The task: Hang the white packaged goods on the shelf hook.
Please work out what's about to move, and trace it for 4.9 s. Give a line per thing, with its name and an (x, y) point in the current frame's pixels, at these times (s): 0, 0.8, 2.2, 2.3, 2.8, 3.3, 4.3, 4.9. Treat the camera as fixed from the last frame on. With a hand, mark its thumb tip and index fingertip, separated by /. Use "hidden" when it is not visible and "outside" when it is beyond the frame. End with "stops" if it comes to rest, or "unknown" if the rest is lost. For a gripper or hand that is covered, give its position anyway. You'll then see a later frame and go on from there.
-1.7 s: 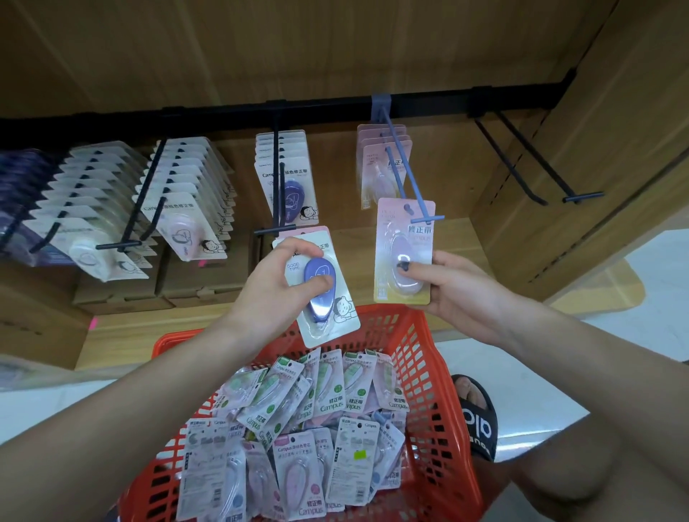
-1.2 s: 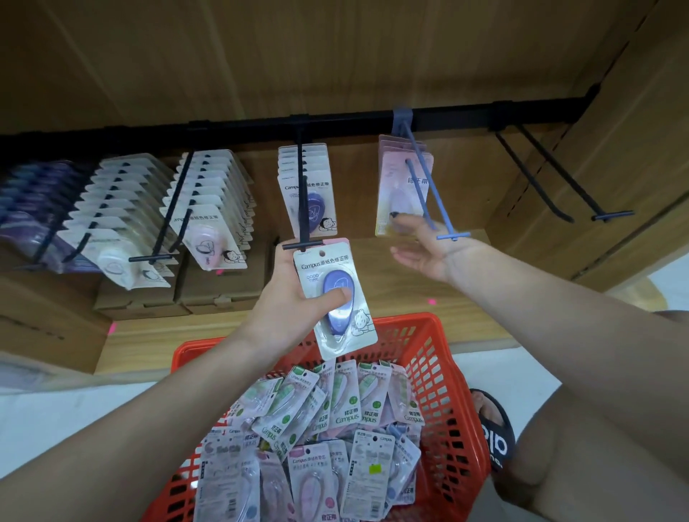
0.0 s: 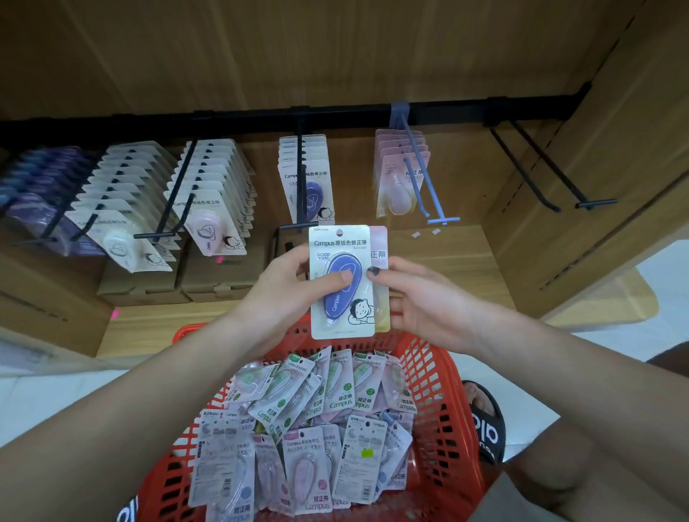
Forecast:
white pack with purple correction tape: (341, 282) (306, 269) (304, 229) (304, 227) (302, 206) (310, 202) stops
pink and yellow correction tape pack: (379, 279) (423, 257) (421, 255) (425, 253) (407, 204) (406, 190) stops
left hand: (348, 276)/(343, 259) (316, 265)/(314, 246) (312, 231)/(306, 216) (313, 230)/(306, 214) (307, 213)/(290, 207) (299, 225)/(275, 221) (256, 425)/(243, 390) (269, 451)/(274, 427)
right hand: (368, 275)/(354, 270) (435, 251)/(420, 240) (436, 252)/(428, 263) (440, 253)/(430, 261) (417, 209)/(412, 213) (405, 211)/(412, 217) (323, 384)/(340, 379) (312, 458)/(319, 423)

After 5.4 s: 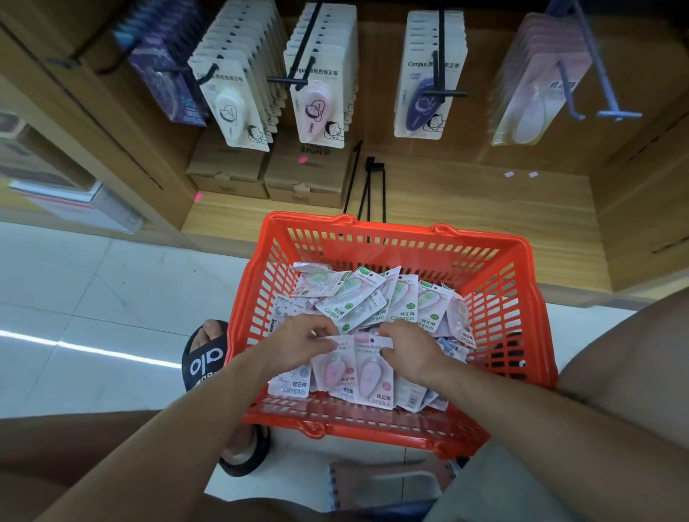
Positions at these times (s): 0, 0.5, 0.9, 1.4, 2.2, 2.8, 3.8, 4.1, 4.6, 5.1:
white and pink Campus tape pack: (334, 365) (343, 382) (335, 339) (331, 305) (311, 344) (318, 342) (314, 347) (309, 370) (301, 320) hidden
white and pink Campus tape pack: (372, 371) (373, 380) (370, 305) (349, 283) hidden hidden hidden hidden hidden hidden
pastel pink correction tape pack: hidden hidden hidden hidden hidden (313, 268) (310, 276) (332, 273) (340, 262) (364, 224)
white and green Campus tape pack: (320, 284) (320, 284) (320, 284) (320, 284) (320, 284) (317, 287) (310, 294) (329, 301) (335, 305) (350, 273)
left hand: (334, 344)/(337, 343) (342, 376)/(340, 373) (342, 307)/(349, 305) (324, 261)/(325, 271) (305, 306)/(299, 311) (301, 308)/(293, 308) (299, 313)/(289, 313) (302, 322)/(292, 319) (291, 272)/(297, 279) (355, 221)/(364, 230)
right hand: (386, 346)/(380, 338) (390, 367)/(389, 364) (386, 309)/(386, 305) (364, 256)/(353, 269) (350, 284)/(357, 278) (334, 283)/(338, 270) (310, 292)/(315, 284) (348, 304)/(341, 295) (364, 304)/(353, 287) (385, 278)/(376, 257)

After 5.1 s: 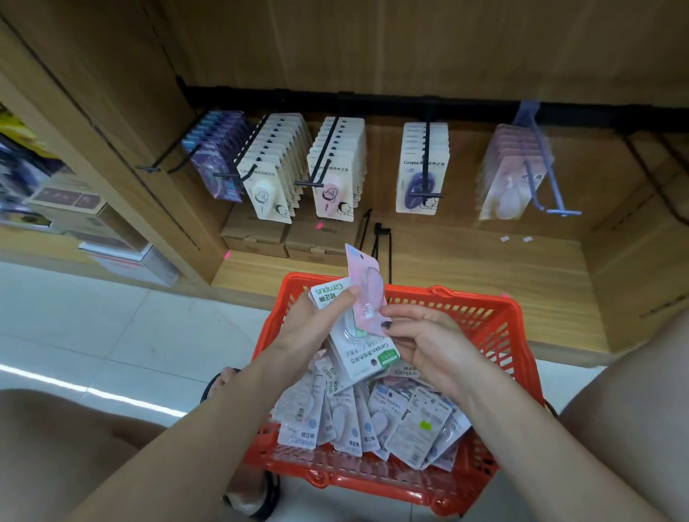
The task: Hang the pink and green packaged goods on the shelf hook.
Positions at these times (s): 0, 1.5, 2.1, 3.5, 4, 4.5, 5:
white and pink Campus tape pack: hidden hidden hidden (244, 121) (203, 123) (180, 129) (153, 126)
pastel pink correction tape pack: (366, 291) outside outside outside hidden hidden hidden
white and green Campus tape pack: (354, 330) (652, 88) (634, 79) (296, 112) (277, 108) (229, 100) (183, 37)
left hand: (358, 288)/(366, 294) (678, 52)/(633, 23) (666, 41)/(622, 12) (269, 77)/(283, 75) (197, 70)/(186, 78) (179, 82)/(159, 90) (155, 79)/(132, 87)
right hand: (384, 335)/(377, 317) outside outside (303, 142)/(312, 135) (281, 129)/(279, 112) (243, 129)/(218, 93) (186, 33)/outside

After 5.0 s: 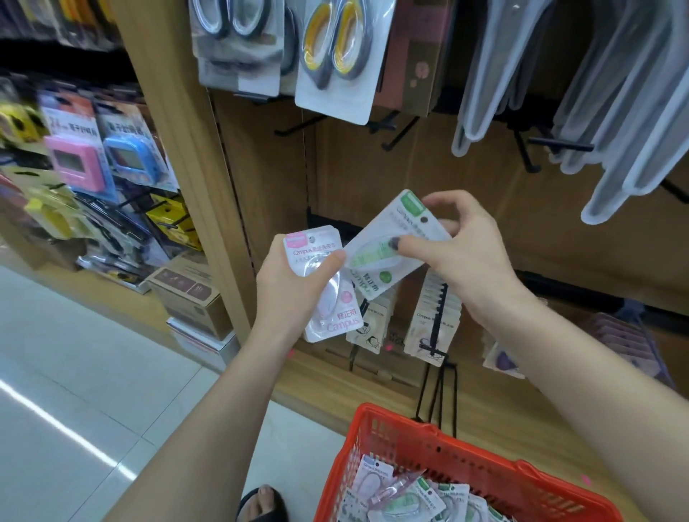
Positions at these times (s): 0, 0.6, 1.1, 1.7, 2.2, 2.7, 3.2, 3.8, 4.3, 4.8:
white and pink Campus tape pack: (323, 283) (312, 277) (305, 265) (302, 261) (307, 249) (282, 239) (260, 185) (303, 155) (317, 136) (317, 136)
white and pink Campus tape pack: hidden hidden hidden hidden hidden (267, 290) (221, 237) (209, 236) (223, 230) (241, 216)
white and pink Campus tape pack: hidden hidden hidden hidden hidden hidden (267, 285) (267, 281) (267, 278) (236, 245)
white and green Campus tape pack: (390, 244) (375, 216) (374, 205) (392, 175) (410, 154) stops
left hand: (339, 252)/(314, 250) (326, 242)/(303, 243) (318, 231)/(296, 230) (317, 228)/(292, 227) (316, 216)/(297, 219) (249, 204)/(265, 221) (228, 218)/(218, 215) (234, 213)/(224, 209) (249, 208)/(227, 195) (221, 210)/(206, 191)
right hand: (392, 242)/(419, 204) (366, 216)/(375, 186) (368, 201)/(367, 177) (382, 165)/(389, 174) (375, 185)/(392, 205) (296, 241)/(304, 246) (287, 189)/(296, 179) (310, 152)/(317, 161) (293, 189)/(303, 206) (275, 222)/(280, 217)

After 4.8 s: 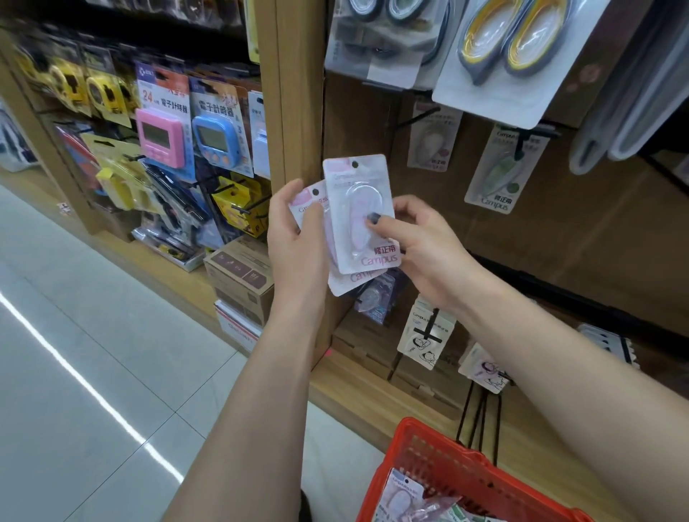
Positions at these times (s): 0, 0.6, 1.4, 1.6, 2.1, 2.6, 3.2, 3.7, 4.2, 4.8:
white and pink Campus tape pack: (362, 214) (381, 180) (427, 147) (430, 145) (430, 145) (430, 145) hidden hidden hidden hidden
white and pink Campus tape pack: (328, 241) (326, 237) (330, 235) (332, 232) (386, 175) (382, 181) (427, 148) (420, 157) stops
left hand: (315, 202)/(300, 181) (308, 208)/(295, 180) (314, 206)/(296, 184) (312, 205)/(294, 183) (303, 178)/(291, 148) (304, 186)/(270, 145) (307, 185)/(267, 147) (356, 243)/(338, 223) outside/(453, 519) outside
right hand: (368, 222)/(372, 217) (380, 191)/(392, 185) (401, 173)/(412, 193) (347, 229)/(347, 226) (380, 200)/(395, 183) (373, 198)/(387, 182) (413, 155)/(425, 167) (456, 273)/(468, 267) outside outside

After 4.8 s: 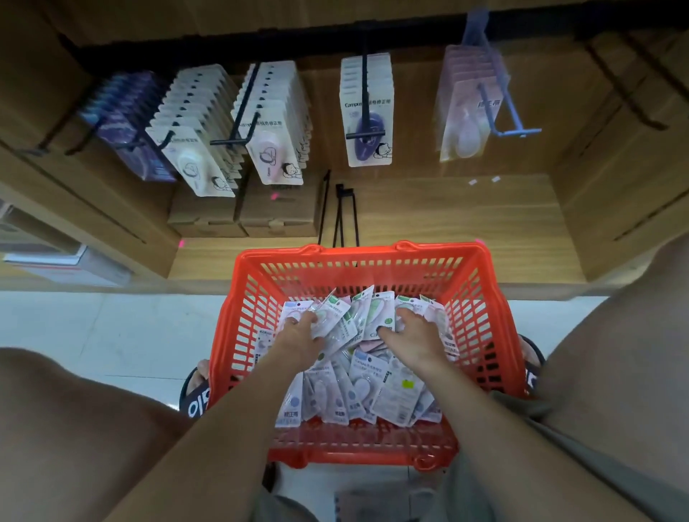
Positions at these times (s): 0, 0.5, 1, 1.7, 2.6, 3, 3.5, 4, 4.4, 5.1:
white and green Campus tape pack: (326, 316) (329, 316) (334, 337) (302, 353) (309, 314) (282, 320) (281, 282) (204, 161) outside (13, 46)
white and green Campus tape pack: (380, 316) (380, 316) (381, 315) (387, 310) (328, 333) (296, 345) (293, 327) (211, 243) (36, 126) outside
white and blue Campus tape pack: (366, 379) (366, 379) (366, 379) (366, 379) (366, 379) (362, 378) (356, 376) (282, 235) (102, 108) (34, 114)
left hand: (321, 339)/(313, 321) (326, 328)/(308, 319) (339, 347)/(314, 328) (318, 331)/(289, 316) (350, 322)/(316, 301) (311, 332)/(283, 318) (305, 311)/(284, 287) (227, 227)/(238, 209) (38, 98)/(56, 48) outside
right hand: (380, 326)/(397, 317) (377, 303)/(403, 313) (391, 321)/(398, 296) (404, 314)/(398, 292) (348, 344)/(341, 320) (369, 382)/(370, 353) (370, 367)/(355, 359) (299, 204)/(289, 200) (132, 48)/(119, 74) (20, 31)/(62, 28)

